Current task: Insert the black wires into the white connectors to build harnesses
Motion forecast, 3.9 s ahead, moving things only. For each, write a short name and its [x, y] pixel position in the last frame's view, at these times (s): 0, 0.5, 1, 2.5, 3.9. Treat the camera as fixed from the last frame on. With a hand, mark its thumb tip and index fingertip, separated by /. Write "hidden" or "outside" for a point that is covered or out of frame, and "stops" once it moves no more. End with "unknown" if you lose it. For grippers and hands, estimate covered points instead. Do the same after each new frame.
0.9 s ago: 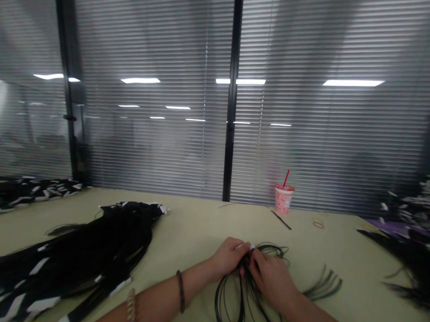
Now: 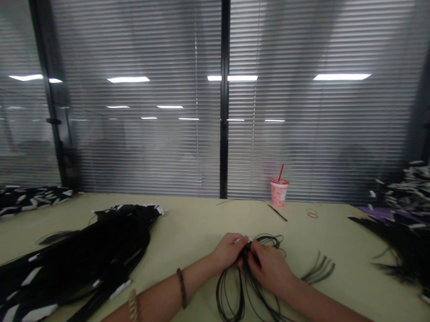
black wire harness with white connectors: [245, 255] [245, 256] [246, 245] [250, 236] [246, 226]
left hand: [249, 237]/[248, 253] [250, 237]/[249, 253] [247, 228]/[249, 239] [254, 220]/[256, 232] [251, 210]/[253, 220]
right hand: [251, 254]/[250, 254] [251, 255]/[251, 255] [265, 236]/[264, 231] [260, 241]/[264, 244] [288, 235]/[288, 230]

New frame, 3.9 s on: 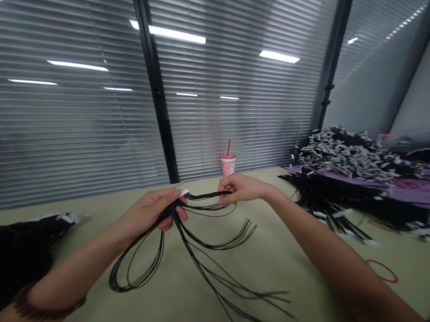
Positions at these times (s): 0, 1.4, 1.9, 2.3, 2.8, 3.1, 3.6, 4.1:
black wire harness with white connectors: [179, 209] [184, 218] [186, 223] [185, 224] [184, 223] [183, 224] [181, 226] [181, 227]
left hand: [183, 191]/[187, 201] [181, 205]/[192, 206] [184, 212]/[197, 212] [185, 213]/[197, 215] [184, 213]/[194, 215] [184, 212]/[192, 214] [183, 216]/[191, 217] [183, 217]/[190, 220]
right hand: [221, 206]/[223, 201] [198, 213]/[192, 214] [195, 224]/[196, 229] [201, 220]/[201, 224] [202, 221]/[201, 224] [208, 211]/[200, 210] [239, 148]/[234, 151] [197, 201]/[200, 204]

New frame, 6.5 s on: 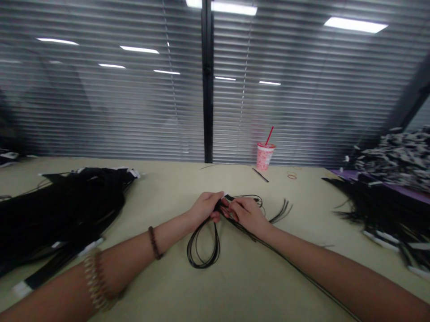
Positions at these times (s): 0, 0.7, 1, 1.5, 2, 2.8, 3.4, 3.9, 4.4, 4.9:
black wire harness with white connectors: [220, 207] [222, 211] [223, 212] [222, 211] [222, 210] [221, 208] [217, 197] [231, 214] [224, 203] [222, 203]
left hand: [226, 192]/[229, 205] [228, 194]/[230, 209] [229, 195]/[231, 211] [228, 195]/[230, 210] [228, 195]/[230, 210] [226, 193]/[229, 207] [220, 182]/[224, 191] [238, 199]/[244, 210] [226, 189]/[230, 196] [225, 189]/[231, 197]
right hand: [232, 204]/[232, 217] [231, 206]/[231, 219] [232, 207]/[231, 218] [228, 206]/[229, 218] [228, 206]/[230, 218] [226, 210]/[230, 215] [237, 200]/[247, 190] [249, 186]/[256, 194] [243, 190]/[247, 187] [239, 206]/[235, 205]

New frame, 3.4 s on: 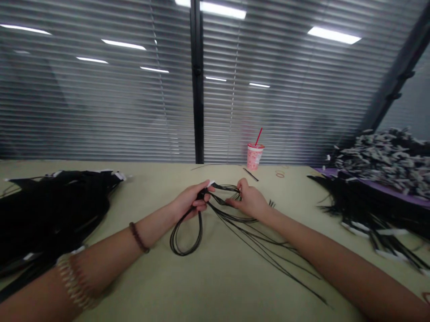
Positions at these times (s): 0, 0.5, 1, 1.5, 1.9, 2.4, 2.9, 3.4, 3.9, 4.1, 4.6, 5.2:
black wire harness with white connectors: [208, 197] [222, 213] [214, 202] [213, 203] [214, 205] [212, 201] [214, 200] [217, 203] [216, 207] [215, 207] [217, 207] [212, 201]
left hand: [211, 182]/[215, 191] [228, 198]/[235, 208] [217, 189]/[221, 195] [216, 189]/[222, 196] [218, 190]/[224, 198] [210, 185]/[223, 192] [214, 191]/[223, 197] [218, 193]/[223, 206] [219, 196]/[222, 208] [219, 196]/[220, 209] [221, 195]/[223, 210] [211, 188]/[216, 195]
right hand: [228, 199]/[238, 189] [239, 185]/[247, 192] [233, 189]/[237, 186] [230, 204]/[226, 204] [229, 202]/[226, 207] [227, 198]/[231, 201] [221, 203]/[219, 209] [223, 207]/[224, 211] [221, 206]/[221, 208] [221, 206]/[221, 208] [222, 210]/[223, 209] [276, 142]/[262, 145]

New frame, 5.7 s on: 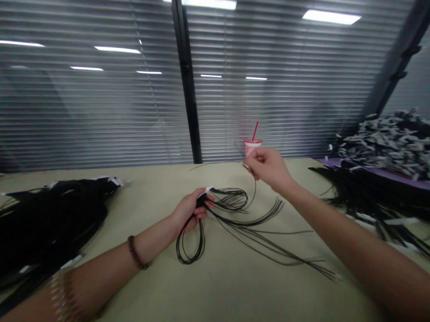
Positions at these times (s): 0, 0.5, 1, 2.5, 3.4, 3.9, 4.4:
black wire harness with white connectors: [205, 202] [205, 204] [205, 203] [210, 209] [212, 212] [213, 213] [215, 215]
left hand: [207, 190]/[213, 198] [207, 192]/[212, 198] [206, 190]/[211, 199] [212, 192]/[216, 204] [213, 194]/[219, 208] [214, 195]/[220, 209] [217, 200]/[221, 213]
right hand: [244, 163]/[246, 167] [220, 208]/[223, 214] [219, 209]/[222, 213] [219, 205]/[219, 211] [221, 201]/[224, 210] [223, 204]/[225, 212] [223, 208]/[224, 214]

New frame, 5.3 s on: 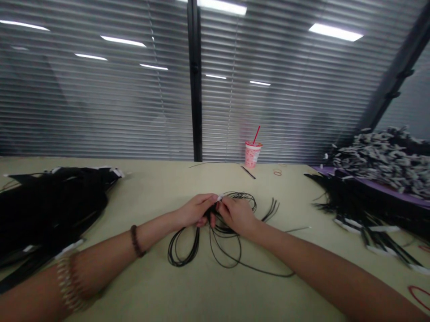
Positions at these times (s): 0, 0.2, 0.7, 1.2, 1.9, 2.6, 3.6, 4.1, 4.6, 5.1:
black wire harness with white connectors: [213, 212] [211, 208] [211, 208] [213, 208] [211, 204] [209, 204] [209, 203] [209, 200] [212, 204] [212, 203]
left hand: [218, 196]/[220, 209] [216, 191]/[218, 204] [217, 192]/[218, 205] [217, 192]/[219, 204] [214, 189]/[215, 201] [214, 189]/[215, 201] [212, 187]/[213, 197] [211, 185]/[212, 195] [216, 190]/[218, 201] [216, 187]/[219, 197]
right hand: [220, 204]/[221, 207] [220, 202]/[221, 205] [220, 201]/[220, 206] [220, 200]/[220, 203] [218, 197]/[220, 198] [220, 195]/[221, 195] [227, 197]/[231, 184] [231, 199]/[232, 187] [237, 191]/[235, 190] [240, 177]/[248, 179]

